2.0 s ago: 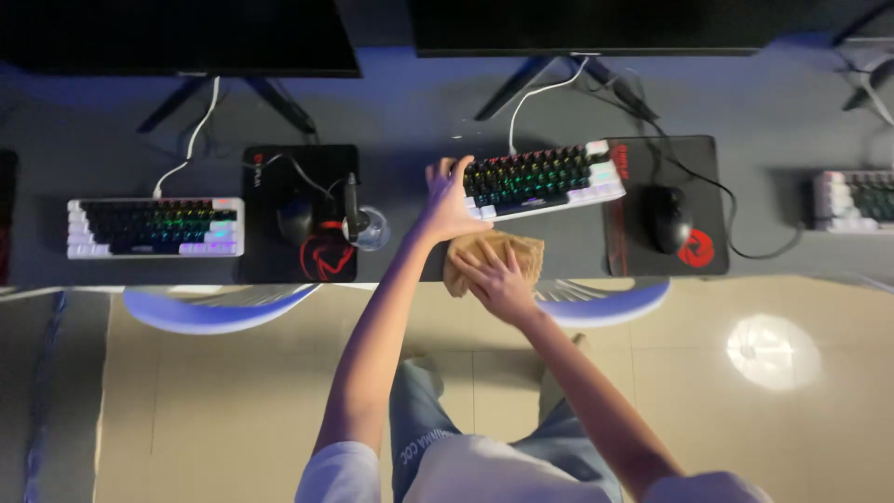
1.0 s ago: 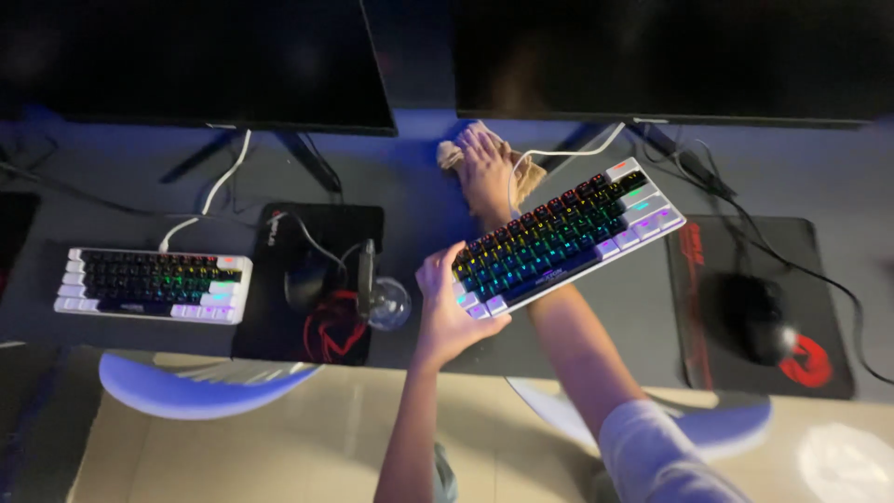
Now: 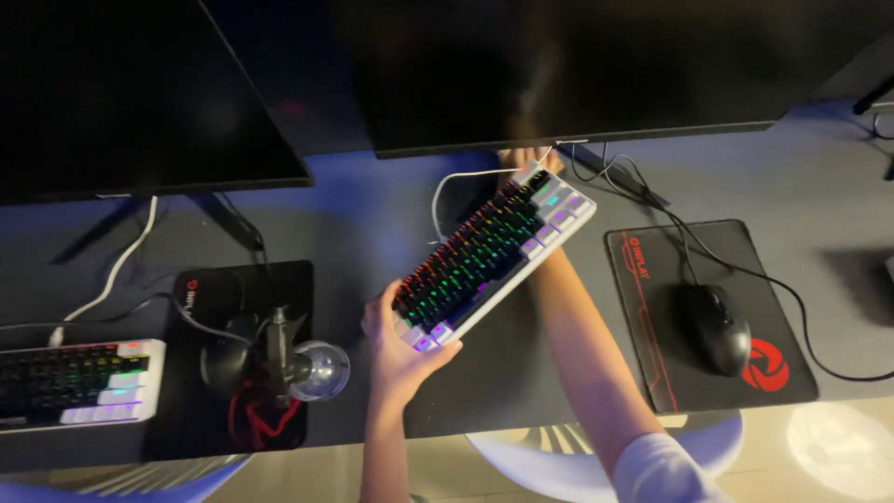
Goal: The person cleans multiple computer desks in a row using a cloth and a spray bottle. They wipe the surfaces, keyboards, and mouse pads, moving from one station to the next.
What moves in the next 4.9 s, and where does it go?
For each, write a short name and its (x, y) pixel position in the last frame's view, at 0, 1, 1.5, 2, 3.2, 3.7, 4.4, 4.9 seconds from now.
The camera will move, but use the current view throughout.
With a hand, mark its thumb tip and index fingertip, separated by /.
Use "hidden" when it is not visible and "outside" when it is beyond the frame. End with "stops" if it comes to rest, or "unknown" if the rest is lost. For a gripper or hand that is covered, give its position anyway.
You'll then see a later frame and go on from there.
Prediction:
tan cleaning cloth: (522, 159) (549, 174) (586, 246) (561, 378) (831, 366) (830, 363) (841, 409) (674, 326)
white and black backlit keyboard: (489, 257) (508, 293) (488, 339) (483, 315) (519, 324) stops
black mouse pad with red swirl logo: (708, 316) (708, 316) (708, 316) (708, 316) (727, 320) (780, 313) (733, 303) (680, 313)
black wired mouse: (715, 328) (715, 328) (715, 328) (715, 328) (715, 328) (792, 333) (714, 282) hidden
left hand: (455, 343)/(399, 282) (477, 391)/(414, 323) (465, 436)/(400, 368) (477, 402)/(407, 357) (692, 332)/(657, 323) (813, 343)/(792, 323) (760, 322)/(721, 314) (687, 311)/(658, 322)
right hand: (519, 166)/(519, 149) (539, 197)/(554, 165) (579, 277)/(572, 240) (582, 423)/(559, 386) (851, 362)/(854, 350) (848, 354)/(831, 350) (869, 414)/(834, 404) (687, 377)/(669, 346)

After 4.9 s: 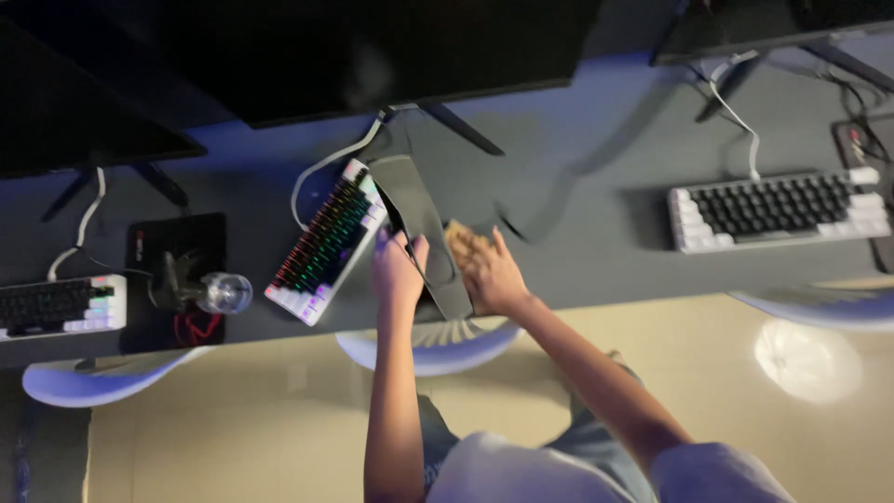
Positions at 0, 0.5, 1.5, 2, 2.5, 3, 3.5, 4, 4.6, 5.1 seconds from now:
tan cleaning cloth: (467, 247) (439, 211) (421, 119) (509, 112) (514, 123) (519, 136) (583, 150) (603, 214) (568, 311) (556, 306)
black mouse pad with red swirl logo: (423, 238) (407, 239) (419, 221) (467, 213) (496, 191) (485, 210) (474, 238) (480, 241) (485, 228) (492, 233)
black wired mouse: hidden hidden hidden hidden hidden hidden hidden hidden (476, 238) (489, 259)
left hand: (422, 236)/(411, 244) (408, 238)/(395, 236) (417, 218)/(405, 220) (467, 209)/(455, 212) (500, 190)/(488, 190) (491, 208)/(475, 209) (480, 237)/(464, 235) (489, 244)/(472, 241) (482, 242)/(469, 228) (442, 292)/(435, 285)
right hand: (470, 283)/(463, 261) (425, 247)/(418, 214) (430, 116)/(431, 100) (508, 112)/(511, 104) (502, 118)/(504, 106) (519, 161)/(510, 145) (574, 170)/(570, 152) (607, 240)/(604, 211) (582, 311)/(573, 292) (553, 277)/(559, 276)

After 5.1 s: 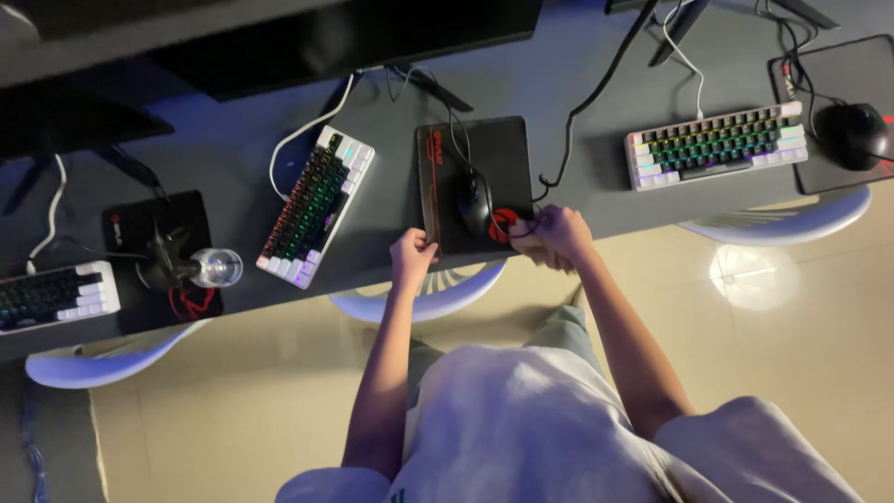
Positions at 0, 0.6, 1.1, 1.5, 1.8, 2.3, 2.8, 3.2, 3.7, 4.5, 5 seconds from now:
tan cleaning cloth: (538, 246) (539, 254) (525, 264) (524, 264) (522, 265) (430, 293) (360, 190) (394, 242) (410, 282) (422, 285) (473, 284)
white and black backlit keyboard: (316, 207) (316, 207) (316, 207) (316, 207) (316, 207) (316, 207) (305, 207) (319, 219) (333, 223) (341, 221) (345, 219)
left hand: (434, 243)/(427, 237) (440, 257)/(431, 251) (453, 271)/(449, 260) (462, 268)/(459, 266) (460, 266)/(459, 266) (362, 265)/(359, 260) (300, 277)/(273, 274) (283, 269)/(259, 265) (281, 254)/(254, 251) (292, 256)/(257, 248) (431, 285)/(430, 271)
right hand: (534, 220)/(539, 218) (533, 233)/(543, 231) (519, 261)/(523, 246) (515, 260)/(517, 254) (515, 259)/(517, 254) (407, 277)/(404, 266) (351, 166)/(359, 133) (383, 216)/(384, 187) (401, 256)/(405, 219) (411, 258)/(409, 232) (480, 247)/(451, 269)

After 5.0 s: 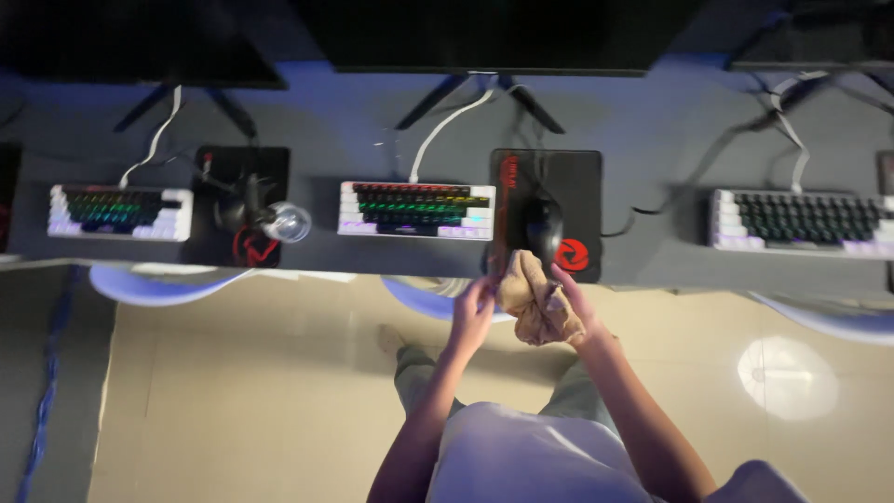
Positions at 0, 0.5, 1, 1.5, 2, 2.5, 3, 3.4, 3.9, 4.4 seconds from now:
tan cleaning cloth: (536, 299) (665, 315) (717, 292) (686, 245) (670, 151) (659, 105) (737, 93) (764, 106) (812, 90) (821, 106)
left hand: (493, 290)/(493, 277) (649, 291)/(651, 284) (672, 258)/(666, 256) (641, 282)/(642, 277) (663, 228)/(661, 214) (683, 162)/(661, 134) (745, 145)/(731, 123) (763, 154)/(751, 130) (827, 146)/(814, 124) (817, 165)/(808, 144)
right hand: (553, 263)/(519, 278) (697, 319)/(677, 306) (767, 295)/(757, 277) (651, 269)/(653, 231) (630, 169)/(650, 132) (626, 113)/(633, 82) (718, 84)/(730, 70) (756, 96)/(766, 76) (797, 71)/(823, 59) (795, 97)/(819, 73)

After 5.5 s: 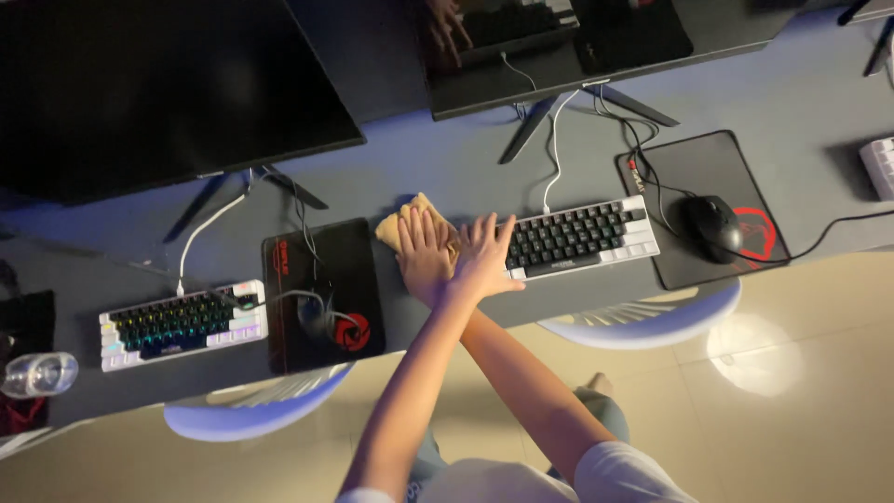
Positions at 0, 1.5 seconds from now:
tan cleaning cloth: (416, 229) (598, 252)
white and black backlit keyboard: (570, 240) (481, 249)
left hand: (519, 287)/(512, 213) (447, 306)/(424, 243)
right hand: (399, 256)/(403, 216) (567, 269)/(570, 231)

